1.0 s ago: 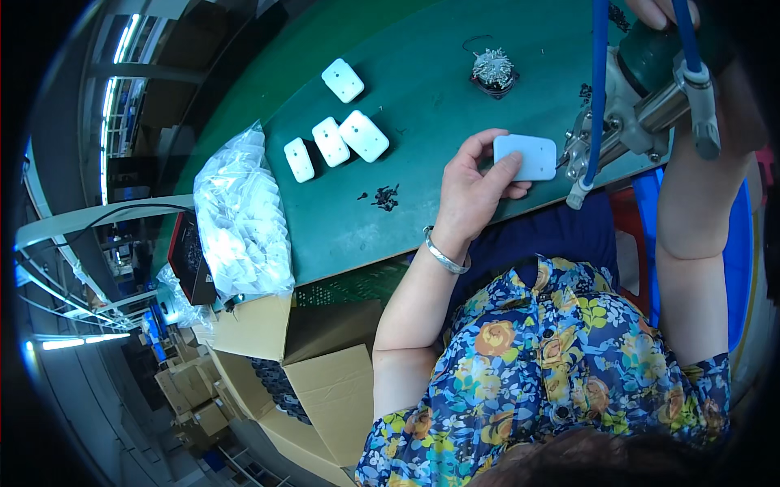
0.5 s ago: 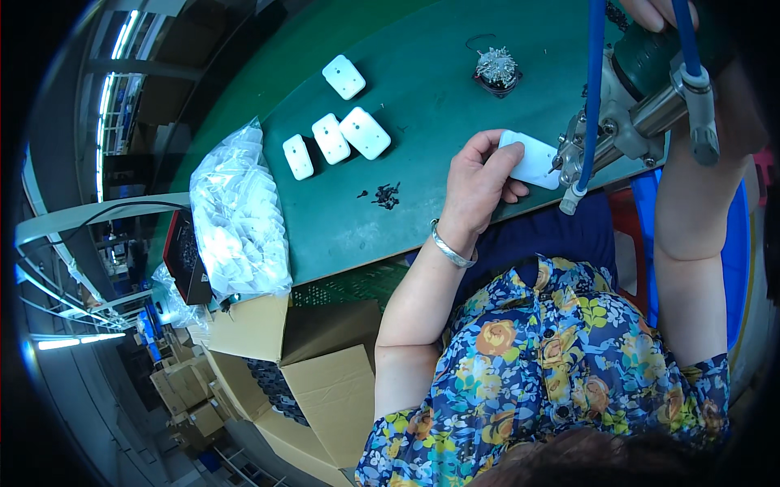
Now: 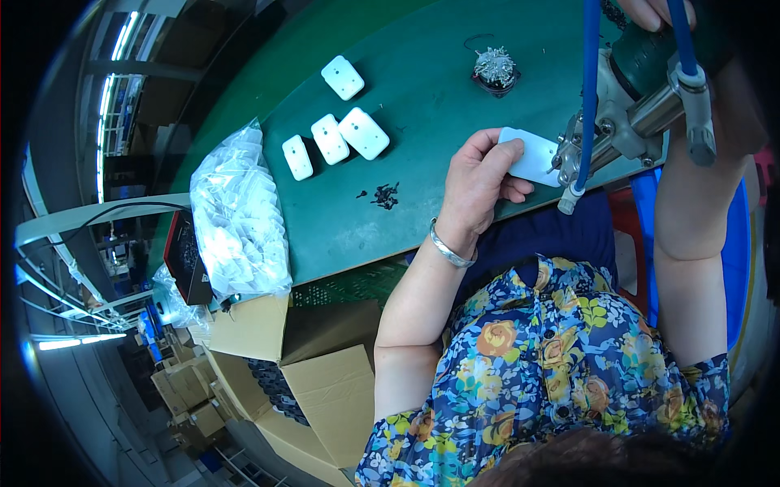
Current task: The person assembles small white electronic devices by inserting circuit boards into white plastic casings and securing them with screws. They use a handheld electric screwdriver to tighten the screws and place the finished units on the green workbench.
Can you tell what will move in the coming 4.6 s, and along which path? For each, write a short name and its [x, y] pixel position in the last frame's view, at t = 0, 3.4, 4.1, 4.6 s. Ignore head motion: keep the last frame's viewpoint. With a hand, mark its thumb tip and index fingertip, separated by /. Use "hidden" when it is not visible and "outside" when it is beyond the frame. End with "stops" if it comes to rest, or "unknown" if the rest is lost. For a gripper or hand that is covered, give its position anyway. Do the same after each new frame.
green electric screwdriver: [641, 65] [585, 4] stops
white plastic cover: [531, 157] [491, 146] [531, 145] [558, 157]
black casing with circuit board: [528, 163] [482, 158] [509, 178] [491, 171]
small black button piece: hidden hidden [527, 140] [559, 148]
left hand: [517, 139]/[519, 138] [489, 173]/[472, 129] [508, 187]/[494, 135] [467, 191]/[468, 160]

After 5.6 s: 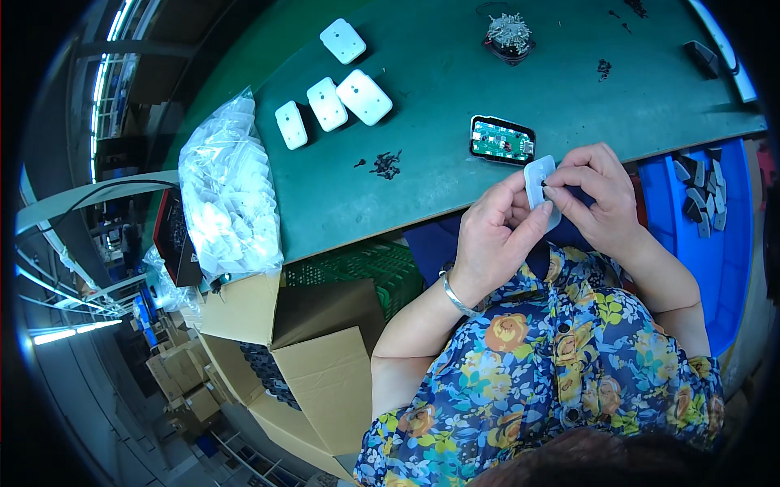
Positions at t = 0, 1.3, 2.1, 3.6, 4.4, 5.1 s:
white plastic cover: [542, 191] [503, 232] [478, 217] [520, 191] [518, 198] [523, 201]
left hand: [545, 210]/[536, 168] [498, 235]/[494, 201] [476, 221]/[463, 192] [516, 194]/[516, 179] [521, 197]/[513, 167] [520, 209]/[512, 167]
right hand: [556, 192]/[560, 179] [647, 72]/[647, 65] [410, 127]/[408, 123] [537, 189]/[535, 176] [539, 187]/[539, 178] [550, 193]/[545, 185]

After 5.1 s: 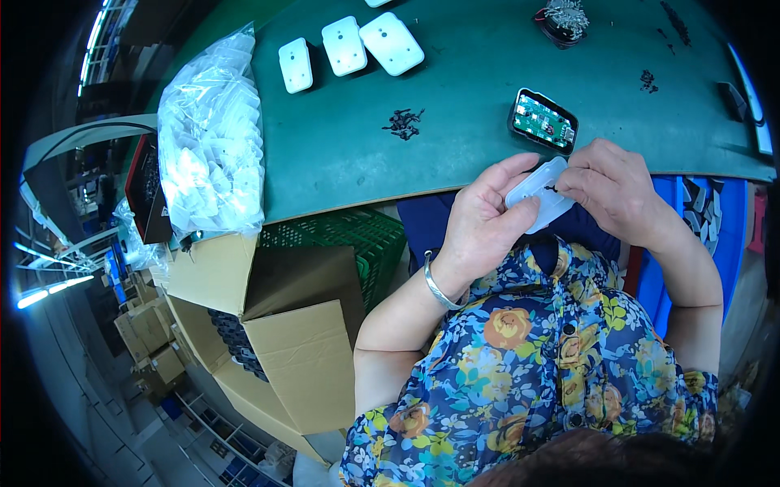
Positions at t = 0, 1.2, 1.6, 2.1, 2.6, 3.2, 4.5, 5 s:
white plastic cover: [540, 195] [534, 200] [543, 203] [595, 163] [579, 134] [588, 156] hidden [544, 175]
black casing with circuit board: [544, 121] [544, 121] [544, 121] [544, 121] [536, 132] [555, 153] [572, 174] [548, 159]
small black button piece: [552, 189] [549, 197] [554, 201] [616, 159] [600, 126] [610, 148] hidden [556, 179]
left hand: [537, 202]/[533, 157] [533, 204]/[536, 173] [540, 208]/[543, 174] [548, 196]/[526, 131] [540, 168]/[503, 95] [546, 177]/[508, 106] [569, 208]/[572, 136] [542, 201]/[539, 118]
right hand: [570, 193]/[569, 184] [570, 204]/[568, 183] [567, 207]/[556, 178] [642, 136]/[584, 100] [617, 103]/[564, 84] [627, 123]/[574, 105] [623, 136]/[540, 121] [557, 194]/[536, 146]

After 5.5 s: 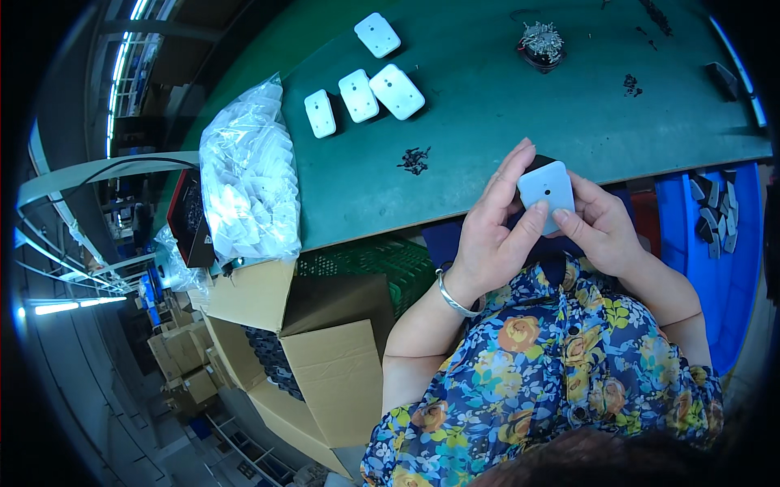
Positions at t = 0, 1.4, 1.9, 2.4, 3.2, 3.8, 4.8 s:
white plastic cover: [547, 196] [313, 170] [302, 172] [295, 168] stops
black casing with circuit board: [542, 180] [318, 176] [302, 178] [300, 170] stops
black device with white cover: hidden hidden hidden [689, 173] [655, 190] [542, 200] [541, 204]
left hand: [539, 206]/[524, 149] [314, 167]/[301, 151] [284, 174]/[279, 168] [247, 169]/[238, 158] [561, 219]/[554, 153] [538, 208]/[529, 158] [540, 213]/[531, 165]
right hand: [559, 214]/[546, 166] [492, 232]/[476, 209] [605, 251]/[594, 234] [681, 192]/[688, 167] [654, 209]/[666, 154] [542, 227]/[548, 161] [540, 231]/[547, 165]

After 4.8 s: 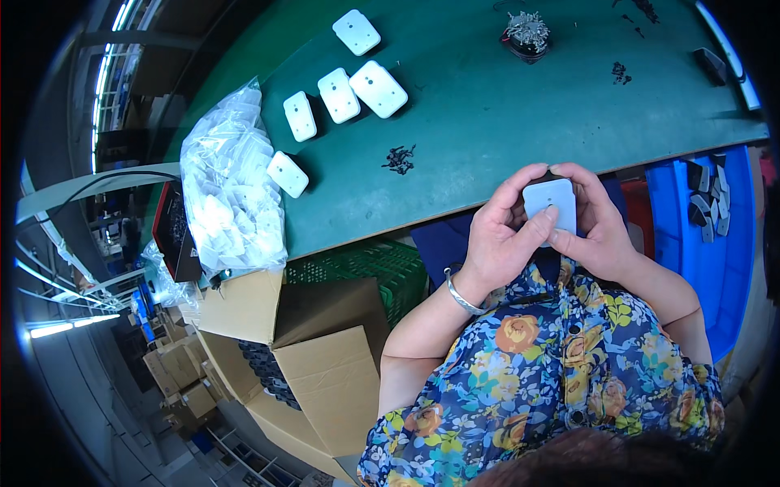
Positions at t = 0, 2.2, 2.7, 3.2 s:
black device with white cover: [550, 207] [593, 170] [591, 162] [550, 137]
left hand: [550, 217]/[539, 167] [598, 175]/[579, 131] [597, 165]/[573, 122] [551, 148]/[527, 99]

